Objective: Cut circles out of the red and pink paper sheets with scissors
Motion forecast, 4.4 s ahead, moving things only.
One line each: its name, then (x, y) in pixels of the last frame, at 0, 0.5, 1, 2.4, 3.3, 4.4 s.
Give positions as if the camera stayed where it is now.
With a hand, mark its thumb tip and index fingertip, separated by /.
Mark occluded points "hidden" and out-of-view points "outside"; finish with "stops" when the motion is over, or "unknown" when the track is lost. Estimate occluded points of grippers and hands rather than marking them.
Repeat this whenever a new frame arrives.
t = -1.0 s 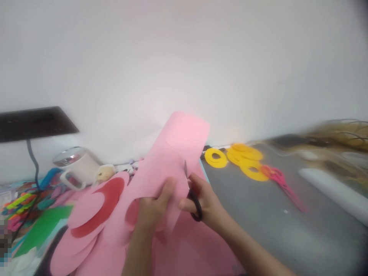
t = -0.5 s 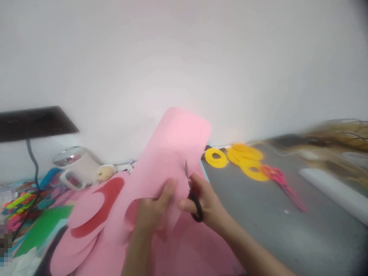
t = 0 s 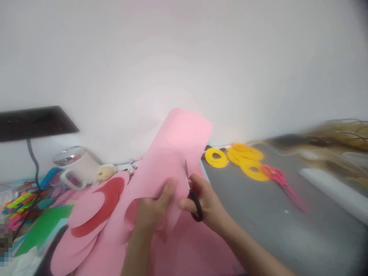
left hand: (175, 176)/(162, 170) (175, 176)/(161, 170) (171, 180)/(160, 171) (170, 182)/(161, 174) stops

